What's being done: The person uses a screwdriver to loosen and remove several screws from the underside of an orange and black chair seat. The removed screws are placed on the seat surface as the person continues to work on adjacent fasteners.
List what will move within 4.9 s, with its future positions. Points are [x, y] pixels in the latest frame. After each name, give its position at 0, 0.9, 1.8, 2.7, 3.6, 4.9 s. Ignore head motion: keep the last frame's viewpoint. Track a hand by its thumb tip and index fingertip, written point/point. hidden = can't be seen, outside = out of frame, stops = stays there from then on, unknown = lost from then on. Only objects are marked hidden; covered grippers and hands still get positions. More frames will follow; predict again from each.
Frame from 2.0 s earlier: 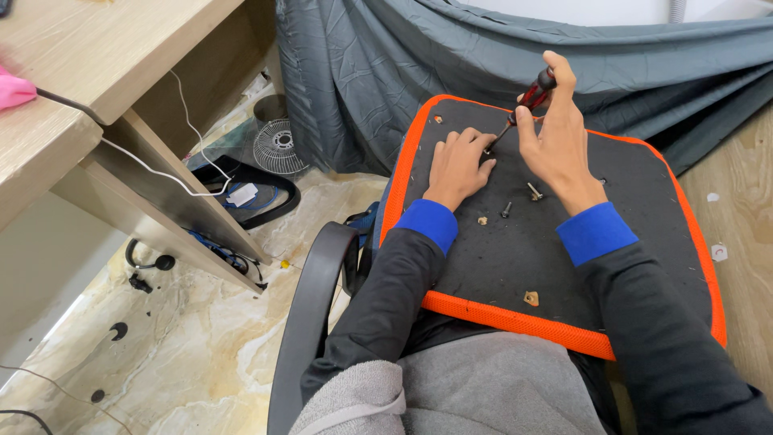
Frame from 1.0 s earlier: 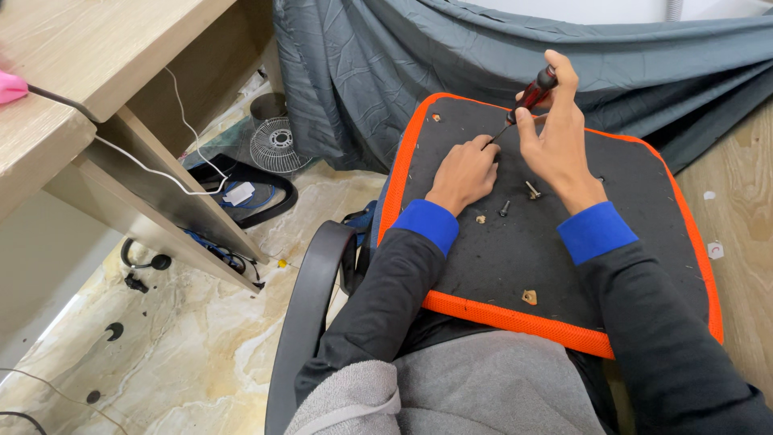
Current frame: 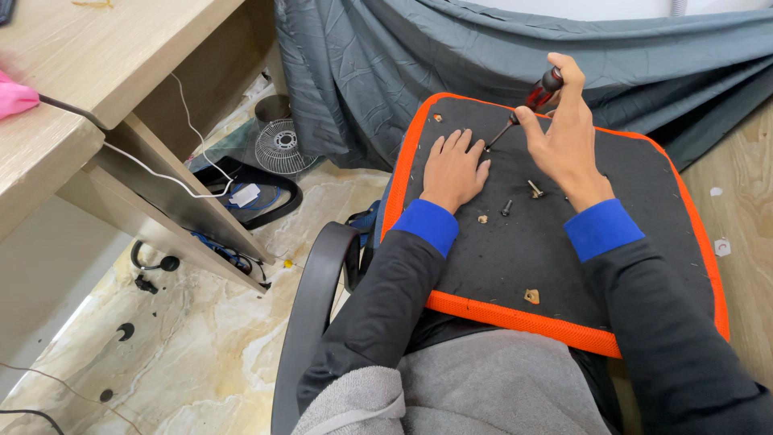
left hand: [486, 164]/[480, 142] [488, 168]/[487, 160] [490, 170]/[490, 149] [491, 170]/[489, 149] [475, 164]/[478, 154] [474, 163]/[479, 145]

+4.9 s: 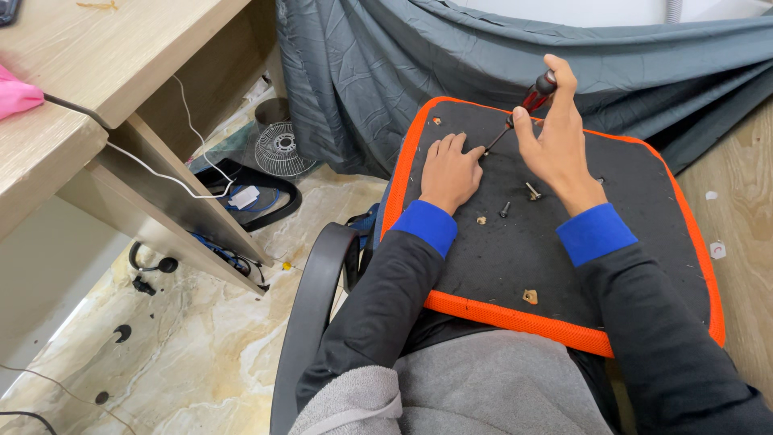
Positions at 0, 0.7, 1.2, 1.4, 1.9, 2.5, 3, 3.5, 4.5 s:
red and black screwdriver: [525, 108] [526, 110] [596, 126] [658, 150] [694, 155] [676, 158] [678, 160] [679, 156] [670, 157]
left hand: [476, 165]/[481, 147] [476, 163]/[475, 144] [475, 163]/[473, 145] [481, 163]/[475, 147] [545, 197]/[540, 170] [598, 236]/[586, 201] stops
right hand: [521, 114]/[554, 60] [521, 114]/[557, 64] [593, 138]/[668, 106] [652, 163]/[736, 139] [692, 175]/outside [676, 170]/[749, 137] [683, 170]/[753, 138] [681, 170]/[748, 138] [672, 171]/[731, 138]

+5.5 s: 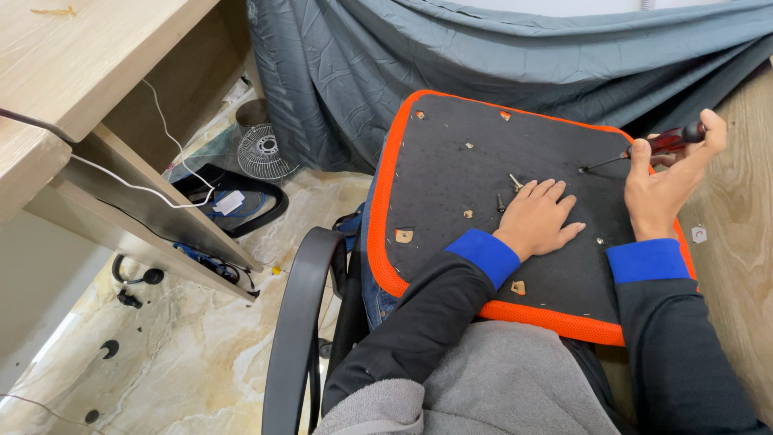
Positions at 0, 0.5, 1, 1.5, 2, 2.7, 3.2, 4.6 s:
red and black screwdriver: [650, 147] [647, 147] [649, 148] [650, 150] [652, 153] [654, 154] [695, 170] [684, 200]
right hand: [646, 154]/[702, 122] [646, 155]/[703, 122] [647, 154]/[705, 122] [645, 153]/[707, 126] [642, 156]/[708, 132] [650, 162]/[718, 131] [690, 185]/outside [685, 201]/[763, 175]

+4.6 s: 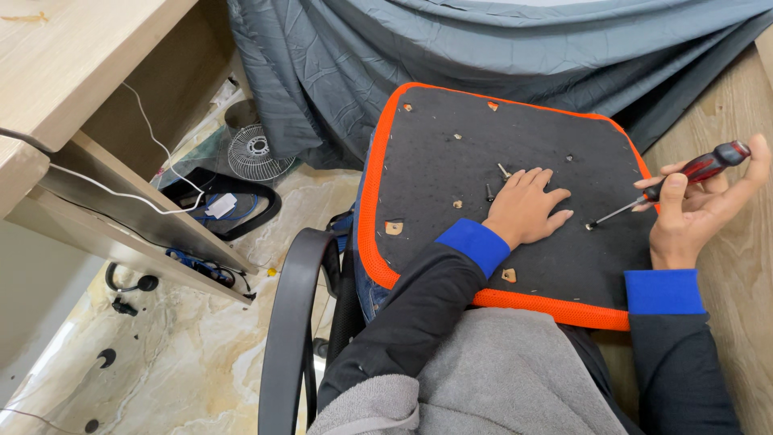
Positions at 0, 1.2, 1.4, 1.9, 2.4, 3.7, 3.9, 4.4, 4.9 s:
red and black screwdriver: [670, 184] [672, 192] [670, 198] [668, 207] [666, 205] [650, 210] [650, 208] [649, 209] [655, 206]
left hand: [569, 215]/[566, 192] [569, 213]/[567, 191] [568, 213]/[565, 192] [567, 214]/[565, 192] [567, 214]/[565, 192] [579, 239]/[588, 212] [603, 261]/[598, 220] [597, 258]/[595, 239] [596, 261]/[593, 239]
right hand: [672, 184]/[747, 155] [692, 187]/[733, 163] [678, 201]/[689, 188] [674, 202]/[685, 192] [673, 202]/[676, 196] [663, 211]/[661, 197] [657, 206]/[656, 193] [650, 214]/[649, 209] [662, 210]/[667, 201]

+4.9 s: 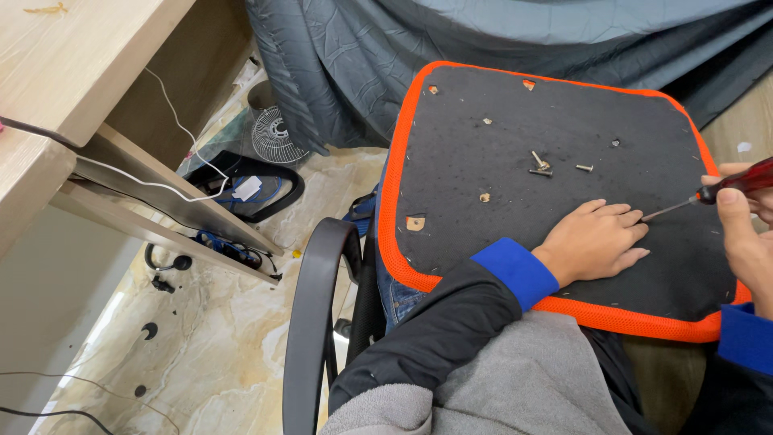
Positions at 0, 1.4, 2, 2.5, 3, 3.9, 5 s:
red and black screwdriver: [719, 192] [718, 191] [717, 196] [722, 201] [719, 205] [725, 208] [726, 207]
left hand: [642, 254]/[640, 229] [644, 253]/[640, 229] [644, 249]/[642, 232] [633, 236]/[633, 221] [632, 236]/[635, 217] [634, 232]/[632, 222] [640, 241]/[632, 209]
right hand: [728, 197]/[734, 186] [726, 189]/[737, 172] [716, 184]/[723, 182] [743, 212]/[738, 201] [723, 199]/[730, 193] [753, 202]/[730, 206] [759, 203]/[732, 207]

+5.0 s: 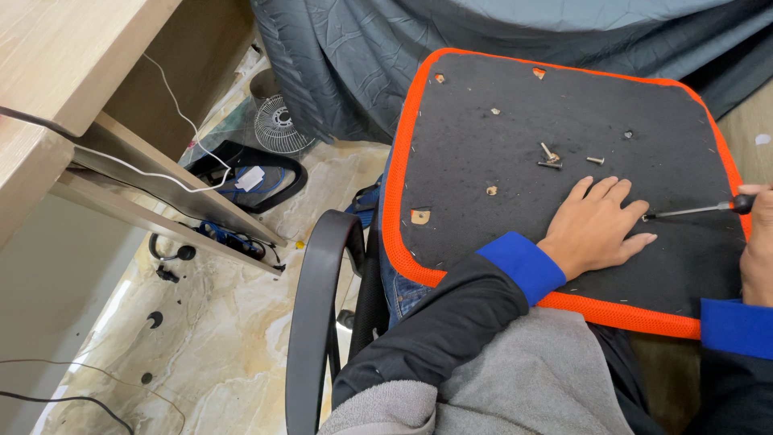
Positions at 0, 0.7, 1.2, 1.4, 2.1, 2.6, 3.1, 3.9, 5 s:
red and black screwdriver: [739, 204] [740, 198] [740, 202] [741, 198] [741, 203] [746, 200] [749, 196] stops
right hand: outside/[745, 204] outside/[740, 199] [769, 200]/[748, 199] outside/[757, 187] [767, 186]/[747, 189] [764, 189]/[758, 190] outside [763, 183]/[768, 185] [765, 183]/[770, 173]

